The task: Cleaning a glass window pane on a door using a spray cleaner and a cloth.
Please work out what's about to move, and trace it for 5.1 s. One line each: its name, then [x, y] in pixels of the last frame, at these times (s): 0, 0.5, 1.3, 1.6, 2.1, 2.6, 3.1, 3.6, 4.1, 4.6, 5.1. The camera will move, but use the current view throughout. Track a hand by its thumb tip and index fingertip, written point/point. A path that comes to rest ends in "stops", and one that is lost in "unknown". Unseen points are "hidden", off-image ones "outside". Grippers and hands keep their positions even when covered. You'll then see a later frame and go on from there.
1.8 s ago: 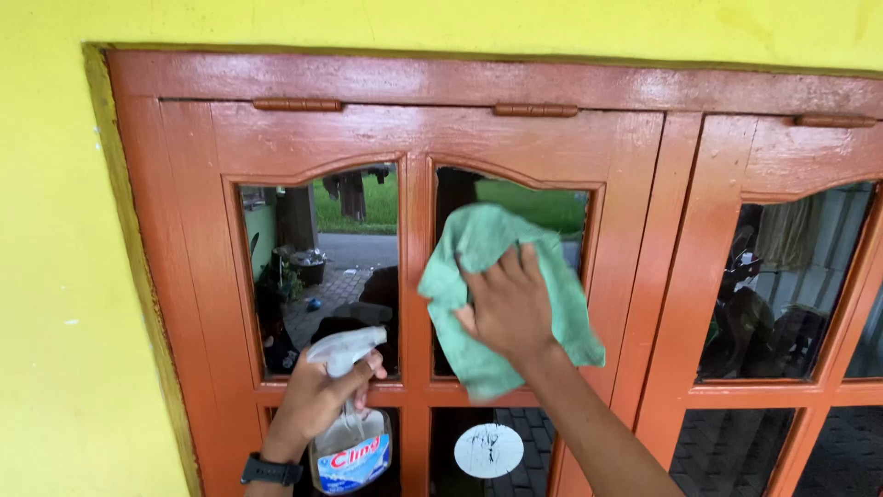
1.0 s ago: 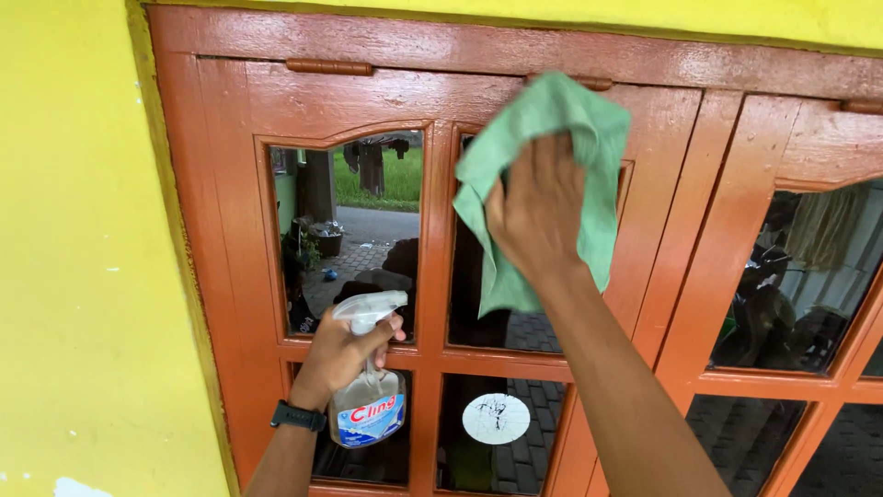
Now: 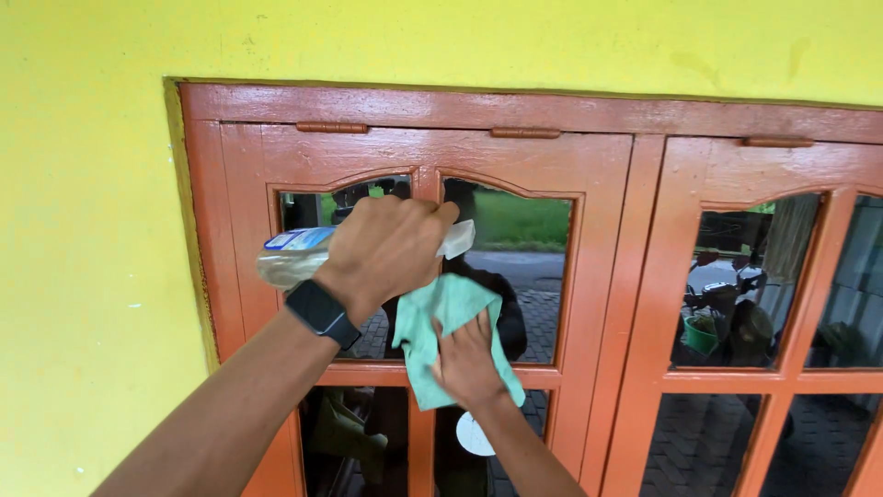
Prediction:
clear Cling spray bottle: [345, 251] [378, 311] [413, 313] [422, 316] [422, 314] [372, 374] [373, 388] stops
green cleaning cloth: [453, 338] [527, 270] [494, 302] [477, 355] [475, 280] [469, 390] [482, 251] [557, 280] [576, 261] [518, 264] [524, 301]
left hand: [425, 243]/[432, 224] [435, 294]/[441, 268] [443, 284]/[435, 274] [447, 292]/[439, 278] [448, 293]/[438, 280] [407, 312]/[411, 292] [409, 334]/[412, 319] stops
right hand: [434, 353]/[435, 313] [503, 268]/[519, 209] [452, 304]/[456, 276] [443, 369]/[444, 335] [444, 282]/[446, 225] [440, 381]/[443, 360] [459, 230]/[455, 188] [540, 257]/[549, 219] [553, 234]/[569, 196] [475, 263]/[482, 229] [503, 301]/[532, 274]

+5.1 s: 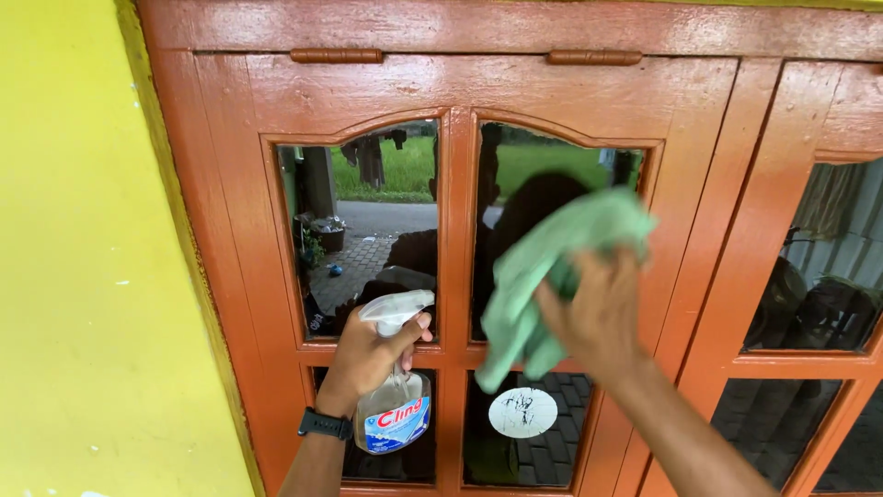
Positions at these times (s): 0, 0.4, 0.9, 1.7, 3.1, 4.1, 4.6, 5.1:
green cleaning cloth: [559, 283] [514, 160] [496, 318] [479, 292] [484, 230] [620, 193] [526, 330] [543, 153]
right hand: [532, 280]/[570, 254] [478, 172]/[505, 136] [486, 321]/[502, 279] [451, 297]/[463, 251] [463, 193]/[470, 143] [591, 156]/[631, 121] [507, 333]/[487, 291] [506, 122]/[546, 62]

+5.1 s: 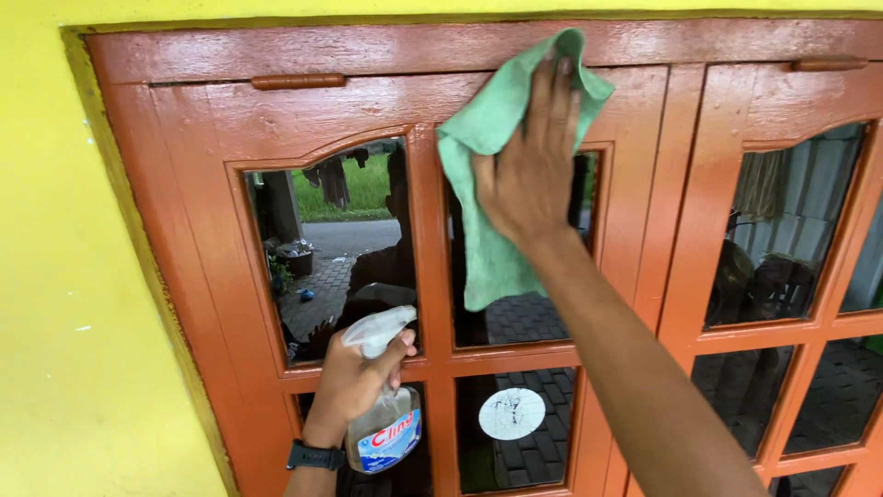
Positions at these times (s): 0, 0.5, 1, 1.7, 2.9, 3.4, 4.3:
clear Cling spray bottle: [382, 398] [369, 399] [362, 399] [364, 396] [373, 401] [371, 404] [375, 397]
green cleaning cloth: [517, 166] [470, 265] [475, 336] [527, 265] [539, 261] [457, 274] [460, 229]
right hand: [478, 138]/[512, 79] [448, 244]/[461, 200] [451, 332]/[471, 293] [510, 234]/[534, 188] [491, 217]/[534, 184] [445, 250]/[436, 196] [420, 216]/[427, 153]

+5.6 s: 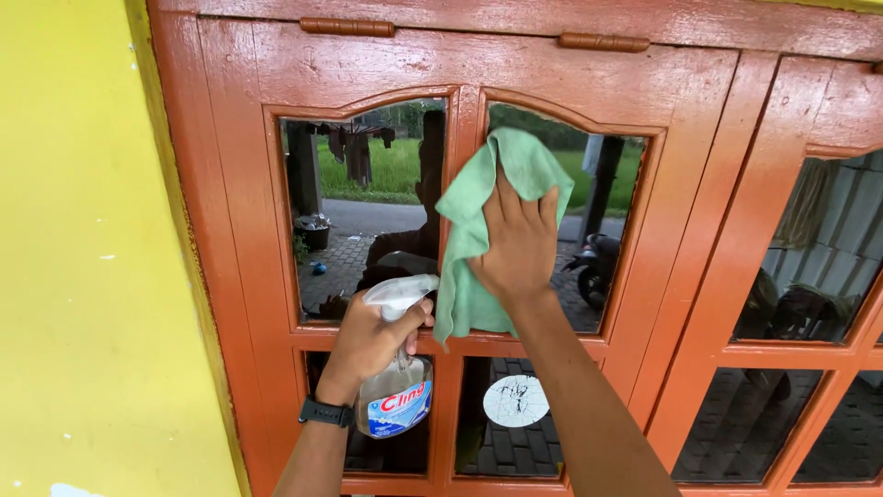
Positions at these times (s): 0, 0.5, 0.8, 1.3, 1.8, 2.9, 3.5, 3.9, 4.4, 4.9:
green cleaning cloth: [499, 232] [486, 328] [495, 348] [502, 252] [498, 297] [491, 322] [500, 268] [496, 335] [501, 218] [607, 237]
left hand: [427, 310]/[433, 285] [430, 313]/[437, 287] [429, 310]/[436, 295] [428, 314]/[437, 288] [430, 314]/[438, 290] [435, 316]/[439, 307] [434, 315]/[439, 304] [436, 313]/[442, 301] [434, 312]/[435, 315] [430, 315]/[436, 291]
right hand: [476, 242]/[494, 171] [474, 363]/[479, 291] [487, 369]/[478, 304] [493, 256]/[489, 180] [494, 313]/[492, 250] [472, 324]/[484, 269] [470, 289]/[493, 216] [483, 338]/[489, 293] [469, 187]/[500, 130] [593, 223]/[616, 167]

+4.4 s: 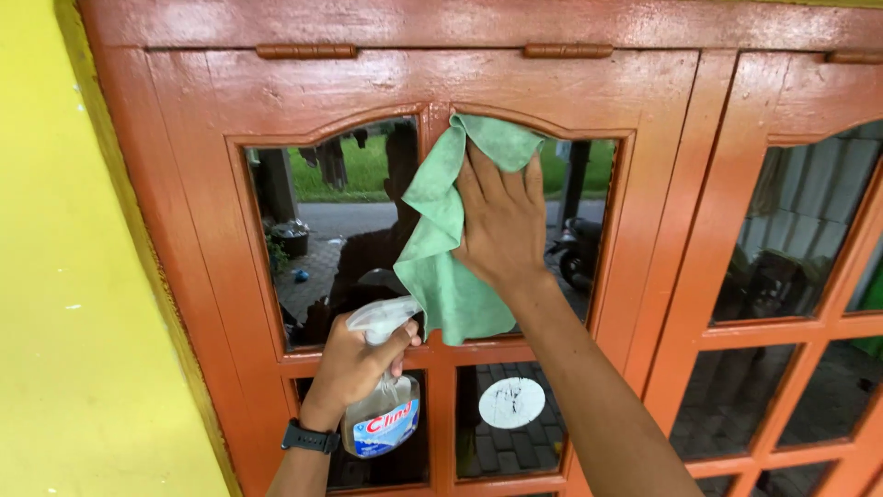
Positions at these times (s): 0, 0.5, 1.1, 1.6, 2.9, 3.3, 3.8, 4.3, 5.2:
green cleaning cloth: [472, 228] [579, 238] [579, 264] [525, 254] [479, 240] [486, 340] [488, 174] [470, 238] [463, 218]
left hand: [413, 326]/[415, 329] [409, 331]/[413, 304] [410, 326]/[414, 300] [409, 327]/[412, 301] [416, 328]/[419, 325] [414, 334]/[421, 309] [410, 330]/[419, 309] [412, 329]/[413, 329] [407, 332]/[414, 326]
right hand: [437, 199]/[464, 139] [565, 224]/[582, 168] [556, 235]/[595, 180] [481, 272]/[504, 208] [446, 252]/[469, 194] [467, 365]/[472, 321] [454, 153]/[468, 113] [448, 256]/[465, 192] [454, 218]/[464, 153]

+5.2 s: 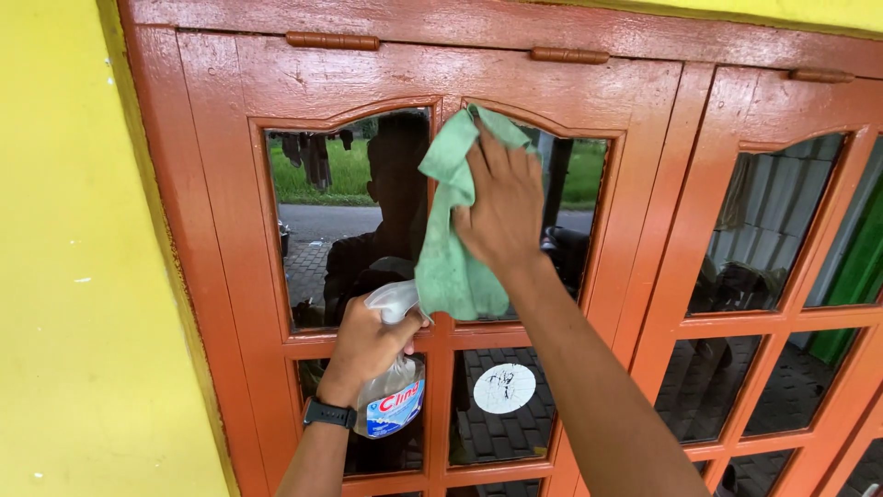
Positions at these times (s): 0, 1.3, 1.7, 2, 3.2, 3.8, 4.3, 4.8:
green cleaning cloth: [472, 214] [611, 177] [512, 286] [507, 336] [490, 228] [530, 204] [568, 177] [551, 221]
left hand: [418, 316]/[424, 312] [422, 319]/[433, 290] [423, 319]/[434, 291] [421, 322]/[431, 293] [427, 321]/[432, 301] [415, 318]/[427, 289] stops
right hand: [463, 214]/[476, 155] [597, 182]/[587, 147] [493, 308]/[493, 239] [489, 337]/[498, 298] [472, 232]/[479, 174] [530, 194]/[553, 148] [563, 176]/[580, 127] [549, 225]/[551, 172]

